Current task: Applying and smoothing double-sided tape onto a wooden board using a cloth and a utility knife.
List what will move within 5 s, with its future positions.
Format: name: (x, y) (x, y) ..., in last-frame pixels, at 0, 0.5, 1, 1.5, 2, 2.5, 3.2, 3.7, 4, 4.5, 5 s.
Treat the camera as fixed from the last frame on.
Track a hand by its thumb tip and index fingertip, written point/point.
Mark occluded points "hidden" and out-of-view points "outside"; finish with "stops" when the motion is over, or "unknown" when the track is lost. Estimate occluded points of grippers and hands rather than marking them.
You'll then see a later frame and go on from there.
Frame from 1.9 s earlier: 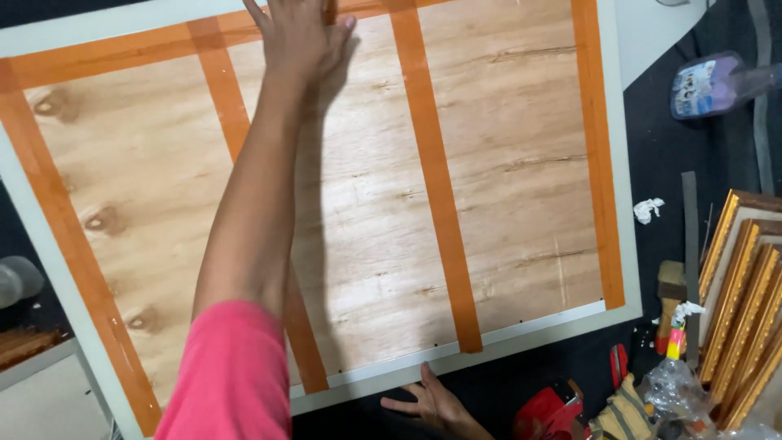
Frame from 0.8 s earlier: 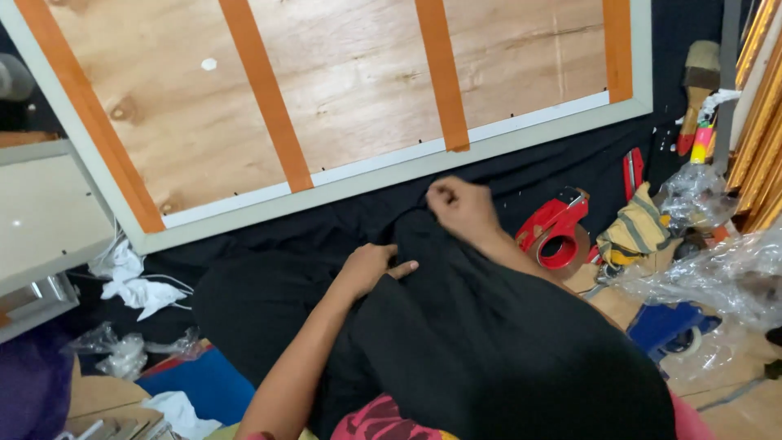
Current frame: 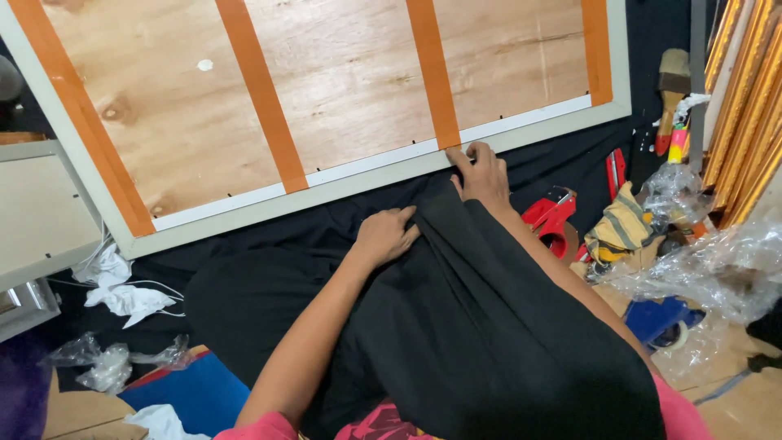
red tape dispenser with orange-brown tape: (552, 224) (552, 224) (550, 219) (617, 194) (389, 130) (318, 132) (297, 147) (270, 184) (264, 188) (228, 208) (223, 208)
left hand: (417, 229)/(416, 210) (408, 234)/(420, 211) (414, 246)/(440, 227) (364, 195)/(371, 171) (251, 187)/(254, 159) (222, 150)/(246, 147) (236, 151)/(245, 151) (137, 225)/(145, 225) (131, 238)/(117, 229) (112, 229)/(89, 221) (117, 228)/(91, 221)
right hand: (455, 178)/(454, 153) (466, 176)/(459, 151) (515, 229)/(560, 224) (600, 214)/(639, 194) (424, 174)/(387, 102) (346, 159)/(301, 118) (325, 176)/(287, 124) (306, 204)/(252, 162) (299, 205)/(246, 170) (265, 223)/(219, 189) (245, 226)/(222, 196)

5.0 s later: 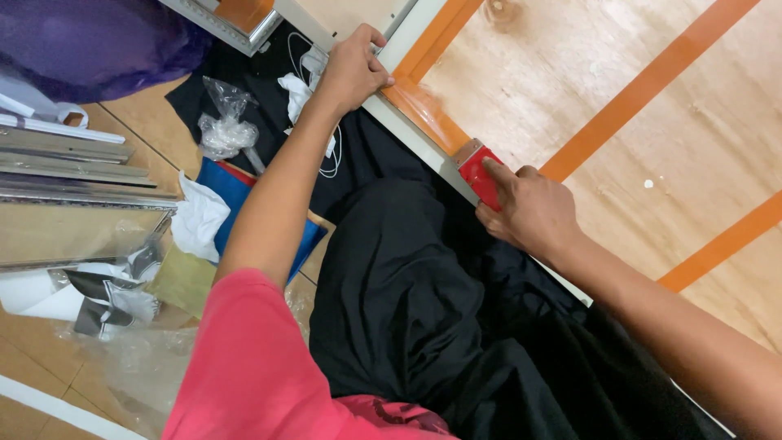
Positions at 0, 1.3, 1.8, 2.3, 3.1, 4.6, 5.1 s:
left hand: (388, 77)/(383, 50) (387, 76)/(382, 49) (387, 79)/(382, 49) (387, 80)/(382, 46) (416, 137)/(416, 84) (365, 68)/(375, 54) (386, 93)/(393, 50)

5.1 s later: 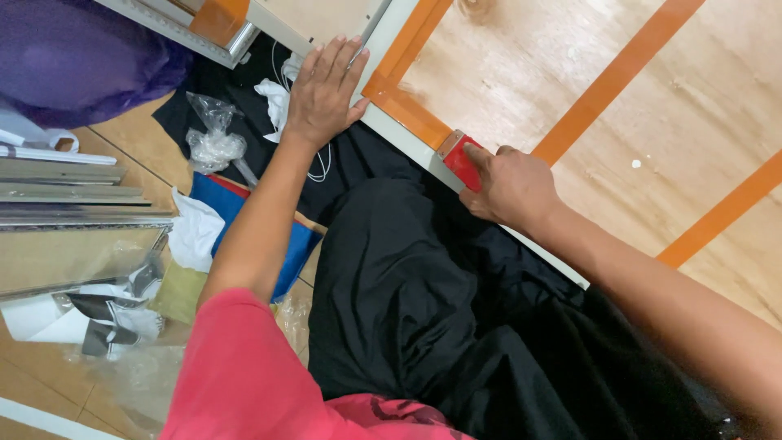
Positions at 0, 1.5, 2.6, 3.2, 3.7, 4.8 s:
red tape dispenser with orange-brown tape: (466, 160) (505, 185) (698, 367) (692, 346) (688, 344) (684, 341)
left hand: (366, 94)/(367, 51) (418, 163)/(418, 97) (420, 162)/(403, 88) (411, 164)/(396, 92) stops
right hand: (470, 192)/(475, 157) (445, 174)/(453, 156) (705, 406)/(703, 363) (699, 390)/(688, 334) (692, 385)/(684, 332) (686, 377)/(677, 329)

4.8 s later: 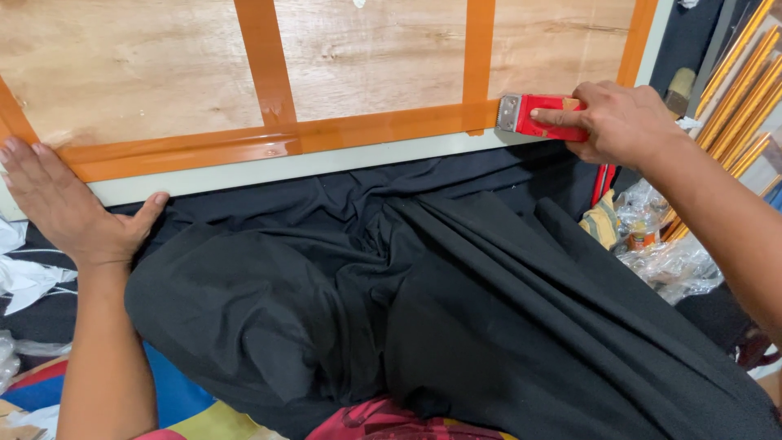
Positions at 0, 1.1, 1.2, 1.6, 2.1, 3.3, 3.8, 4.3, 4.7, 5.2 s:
red tape dispenser with orange-brown tape: (546, 116) (539, 114) (540, 111) (533, 110) (531, 106) (601, 97) (538, 101) (559, 101) stops
left hand: (170, 188)/(46, 146) (504, 162)/(469, 98) (521, 160)/(492, 96) (313, 170)/(258, 116) (214, 122)/(108, 141) (516, 177)/(500, 95) (244, 189)/(198, 122) (80, 180)/outside (1, 154)/(27, 194) (5, 160)/(24, 198)
right hand: (568, 146)/(534, 110) (558, 140)/(525, 106) (561, 136)/(530, 102) (548, 139)/(533, 108) (540, 144)/(544, 113) (518, 105)/(526, 91) (513, 112)/(544, 102) (501, 110)/(524, 95) (496, 102)/(518, 97) (496, 110)/(514, 107)

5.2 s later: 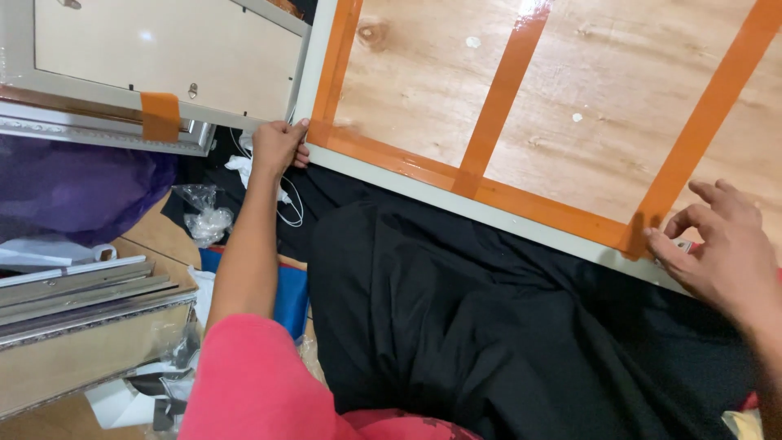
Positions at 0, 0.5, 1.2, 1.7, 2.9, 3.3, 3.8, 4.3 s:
left hand: (308, 120)/(301, 143) (306, 123)/(297, 147) (320, 148)/(320, 164) (303, 145)/(320, 165) (353, 148)/(329, 111) (357, 151)/(333, 113) (416, 152)/(408, 111) (611, 306)/(642, 259)
right hand: (653, 237)/(674, 242) (627, 219)/(647, 227) (629, 221)/(646, 234) (626, 219)/(641, 230) (538, 277)/(533, 255) (532, 290)/(525, 264) (574, 292)/(587, 272) (601, 384)/(640, 359)

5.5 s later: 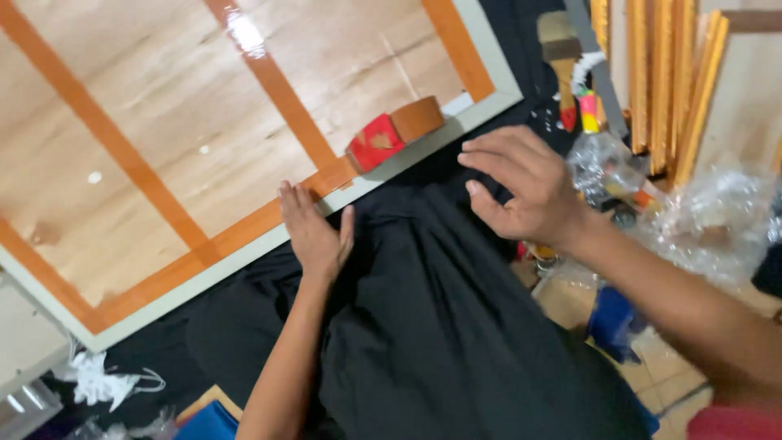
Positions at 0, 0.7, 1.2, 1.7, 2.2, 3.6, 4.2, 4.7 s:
red tape dispenser with orange-brown tape: (391, 136) (371, 148) (382, 143) (378, 149) (455, 109) (556, 42) (550, 44) (544, 45)
left hand: (349, 207)/(301, 185) (394, 181)/(331, 150) (396, 183)/(335, 149) (398, 177)/(334, 149) (394, 174)/(332, 152) (400, 171)/(336, 148) stops
right hand: (464, 186)/(457, 164) (395, 164)/(349, 130) (363, 145)/(341, 129) (396, 157)/(364, 152) (490, 120)/(428, 90) (568, 30)/(553, 4) (564, 38)/(539, 8) (561, 40)/(531, 10)

